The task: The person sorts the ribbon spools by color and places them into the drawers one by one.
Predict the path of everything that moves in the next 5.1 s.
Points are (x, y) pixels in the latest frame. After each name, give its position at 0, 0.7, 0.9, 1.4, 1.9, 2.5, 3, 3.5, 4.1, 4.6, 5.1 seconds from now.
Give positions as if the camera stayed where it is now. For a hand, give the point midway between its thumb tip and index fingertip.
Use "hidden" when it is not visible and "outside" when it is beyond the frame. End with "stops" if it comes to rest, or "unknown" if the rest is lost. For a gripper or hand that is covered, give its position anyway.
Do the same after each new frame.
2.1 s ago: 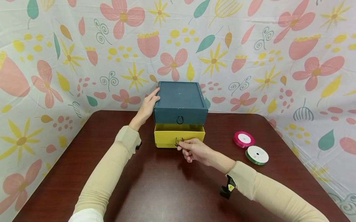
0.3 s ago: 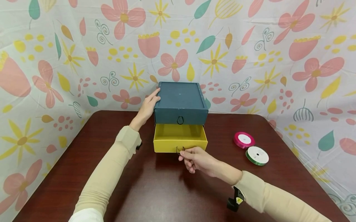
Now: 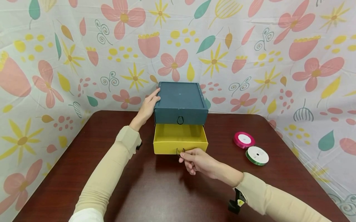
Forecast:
yellow middle drawer: (180, 143) (180, 146) (180, 147) (180, 148) (181, 149) stops
right hand: (186, 159) (186, 164) (186, 165) (187, 167) (188, 168) (187, 171) (188, 172) (194, 169) (219, 129) (238, 119) (245, 131)

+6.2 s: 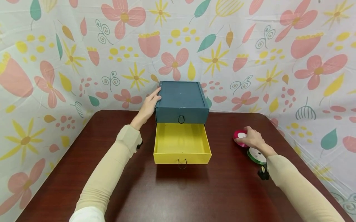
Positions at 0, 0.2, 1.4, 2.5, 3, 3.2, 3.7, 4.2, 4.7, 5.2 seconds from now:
pink ribbon spool: (243, 138) (241, 137) (227, 132) (216, 130) (206, 133) (202, 133) (192, 135) (186, 138) (184, 139) (182, 139)
right hand: (246, 134) (243, 132) (230, 129) (219, 129) (208, 131) (204, 133) (195, 135) (189, 138) (186, 139) (185, 139)

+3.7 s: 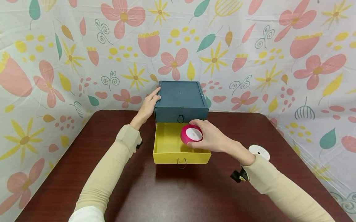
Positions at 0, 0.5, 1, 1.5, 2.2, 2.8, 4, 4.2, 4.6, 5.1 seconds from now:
pink ribbon spool: (192, 135) (186, 137) (183, 138) (181, 139) stops
right hand: (195, 135) (189, 138) (186, 139) (184, 138) (188, 153) (187, 177) (187, 170) (187, 169) (186, 167) (187, 164)

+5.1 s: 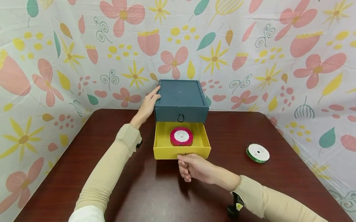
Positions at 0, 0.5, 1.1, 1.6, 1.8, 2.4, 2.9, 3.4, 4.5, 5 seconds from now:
yellow middle drawer: (182, 146) (181, 144) (181, 140) (181, 139) (181, 137) (180, 134) (180, 132) (180, 129) stops
right hand: (187, 163) (186, 159) (185, 154) (185, 150) (185, 148) (185, 143) (184, 140) (184, 136) (183, 146) (183, 149)

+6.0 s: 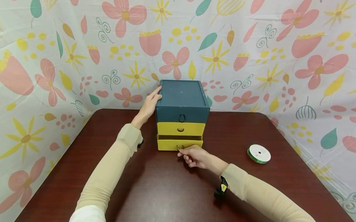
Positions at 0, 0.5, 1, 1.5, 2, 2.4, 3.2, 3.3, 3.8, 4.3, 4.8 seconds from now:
yellow bottom drawer: (180, 144) (180, 146) (180, 147) (180, 148) (180, 149) (180, 150) (180, 154) (180, 154) (180, 156) stops
right hand: (184, 154) (184, 159) (184, 160) (184, 160) (184, 161) (184, 164) (183, 170) (183, 171) (183, 174) (183, 177) (183, 178)

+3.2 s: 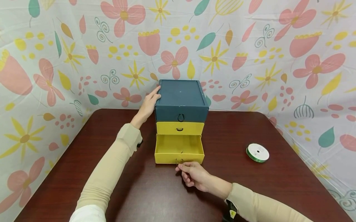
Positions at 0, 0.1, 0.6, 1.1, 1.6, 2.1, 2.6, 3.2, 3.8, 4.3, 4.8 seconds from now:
right hand: (183, 169) (182, 170) (182, 173) (182, 176) (182, 177) (196, 154) (221, 132) (245, 132) (257, 146) (257, 150) (255, 149)

